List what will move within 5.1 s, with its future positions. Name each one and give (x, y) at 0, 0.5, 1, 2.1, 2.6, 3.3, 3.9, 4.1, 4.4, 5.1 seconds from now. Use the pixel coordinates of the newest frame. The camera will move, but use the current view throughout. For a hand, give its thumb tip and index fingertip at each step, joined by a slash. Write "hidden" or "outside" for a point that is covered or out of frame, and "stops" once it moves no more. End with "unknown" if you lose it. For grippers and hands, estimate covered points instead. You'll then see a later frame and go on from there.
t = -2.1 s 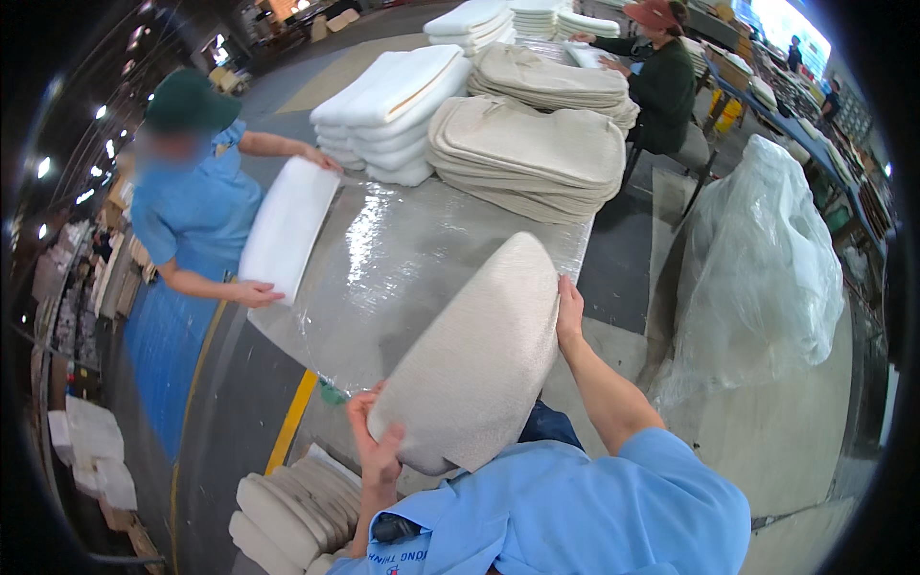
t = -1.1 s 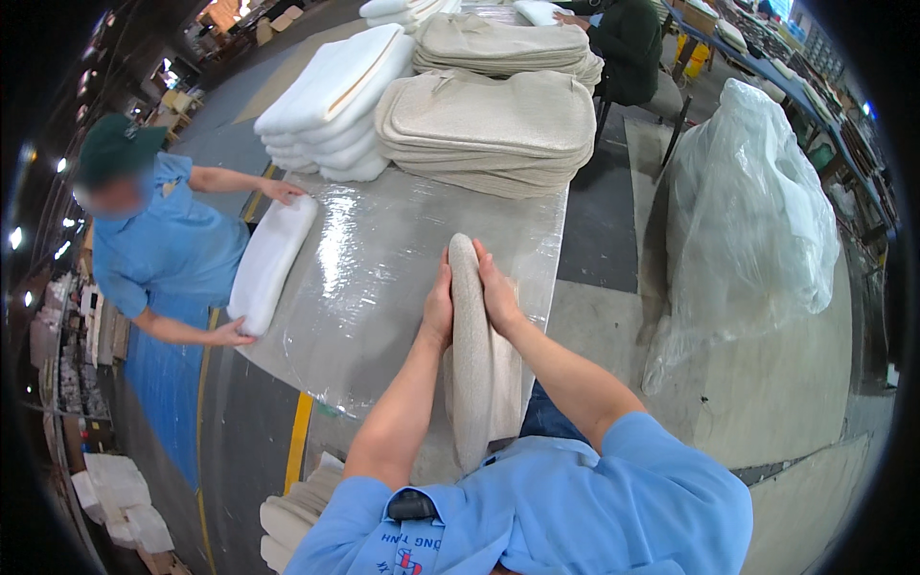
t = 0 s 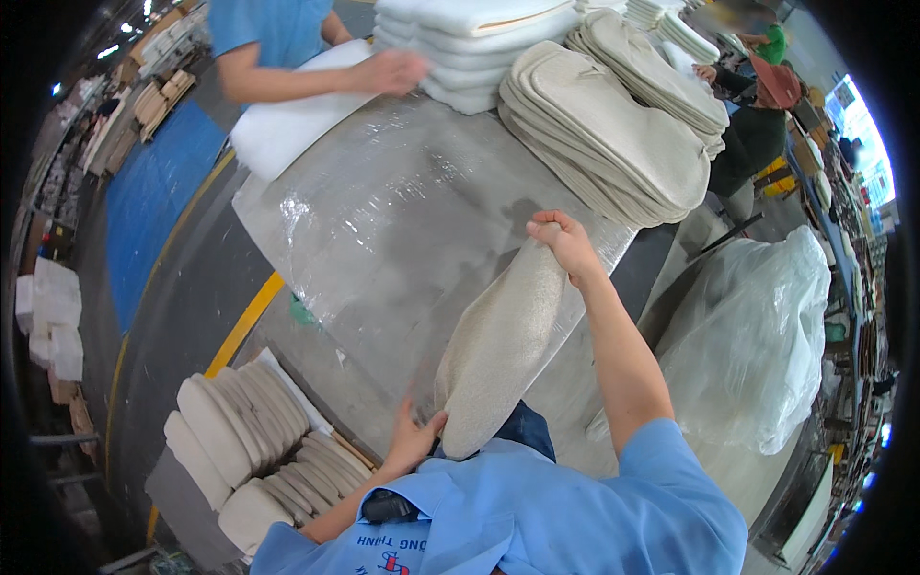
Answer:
beige fabric-covered cushion: (499, 349) (474, 336) (453, 363) (463, 401) (430, 482) (269, 568) (270, 545) (264, 553) (260, 549) (259, 533)
left hand: (445, 409)/(424, 397) (399, 401)/(366, 375) (345, 383)/(350, 382) (350, 450)/(352, 423) (364, 531)/(361, 514) outside outside/(279, 562) outside/(264, 566) (266, 571)/(259, 564) (270, 568)/(252, 565)
right hand: (540, 220)/(539, 216) (582, 302)/(582, 271) (525, 316)/(541, 296) (579, 328)/(561, 323) (533, 423)/(497, 389) (262, 503)/(267, 487) (282, 538)/(285, 525) (279, 552)/(274, 534) (282, 555)/(281, 537) (424, 524)/(432, 506)

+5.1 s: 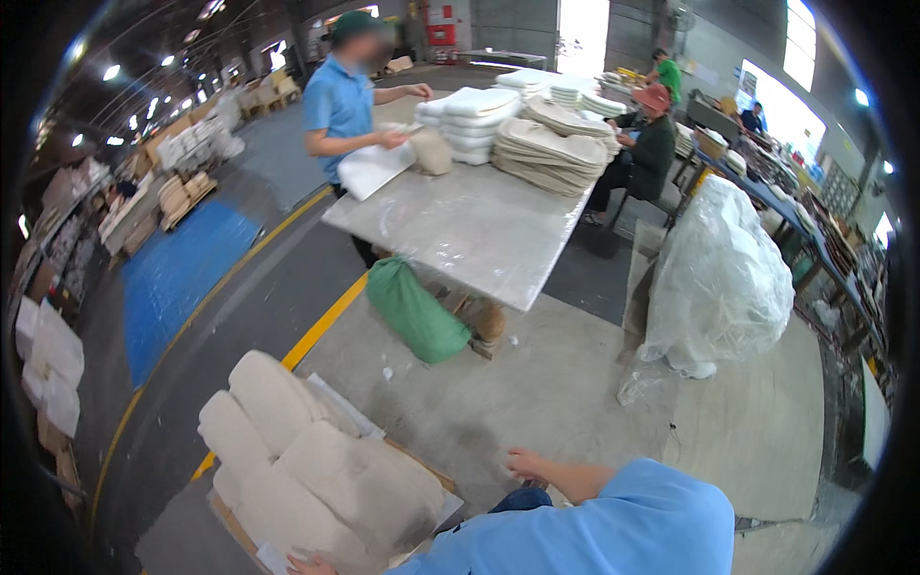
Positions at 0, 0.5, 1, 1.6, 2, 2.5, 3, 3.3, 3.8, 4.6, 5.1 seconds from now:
white foam-padded panel: (482, 102) (482, 102) (482, 102) (482, 102) (482, 102) (482, 102) (471, 100) (492, 104) (488, 182) (477, 246) (478, 266)
left hand: (306, 568)/(278, 570) (487, 425)/(475, 413) (495, 333)/(490, 329) (464, 284)/(456, 288) (479, 281)/(470, 284) (478, 279)/(467, 284) (483, 291)/(470, 301) (480, 283)/(471, 289) (465, 242)/(454, 248) (415, 321)/(411, 335) (410, 331)/(421, 342)
right hand: (483, 478)/(484, 466) (595, 427)/(597, 422) (597, 413)/(595, 418) (504, 240)/(500, 249) (472, 160)/(471, 165) (446, 133)/(440, 147) (451, 116)/(450, 123) (483, 128)/(482, 133) (493, 238)/(482, 247) (491, 222)/(489, 228) (488, 246)/(489, 266)

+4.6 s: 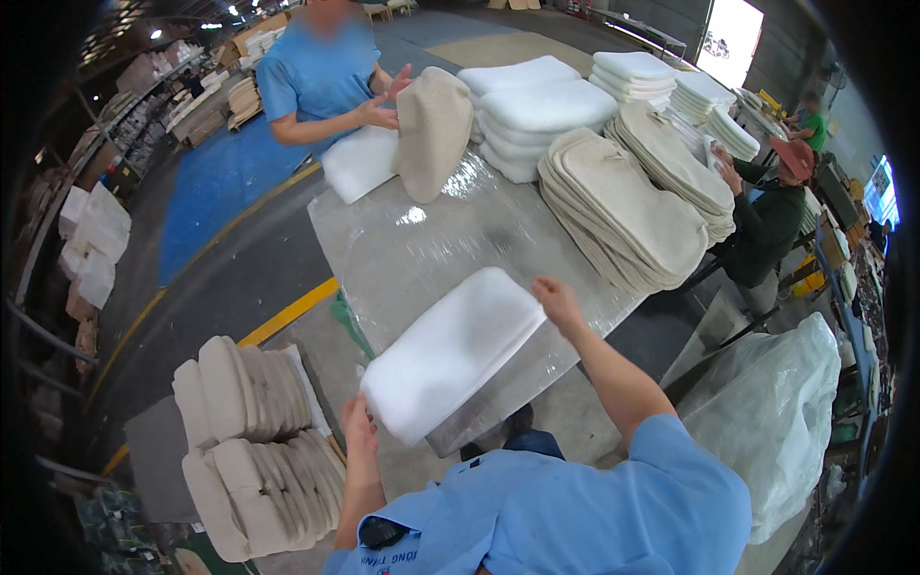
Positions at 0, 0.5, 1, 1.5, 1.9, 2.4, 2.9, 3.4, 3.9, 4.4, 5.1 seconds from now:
white foam-padded panel: (453, 352) (453, 372) (468, 375) (473, 369) (477, 367) (467, 345) (467, 345) hidden hidden hidden hidden
small black device: hidden hidden hidden hidden hidden hidden hidden hidden hidden (236, 102) (374, 13)
left hand: (363, 388)/(363, 391) (349, 401)/(370, 406) (359, 408)/(374, 414) (375, 392)/(388, 402) (395, 393)/(409, 394) (322, 486)/(329, 488) (276, 378)/(281, 380) (235, 300)/(240, 304) (204, 158)/(207, 162) (229, 106)/(241, 100) (365, 10)/(379, 12)
right hand: (529, 283)/(529, 284) (519, 306)/(517, 323) (536, 292)/(529, 316) (545, 299)/(542, 310) (568, 294)/(575, 277) (481, 345)/(486, 325) (337, 305)/(339, 290) (298, 254)/(305, 251) (327, 219)/(330, 224) (347, 121)/(349, 125) (405, 104)/(408, 107)

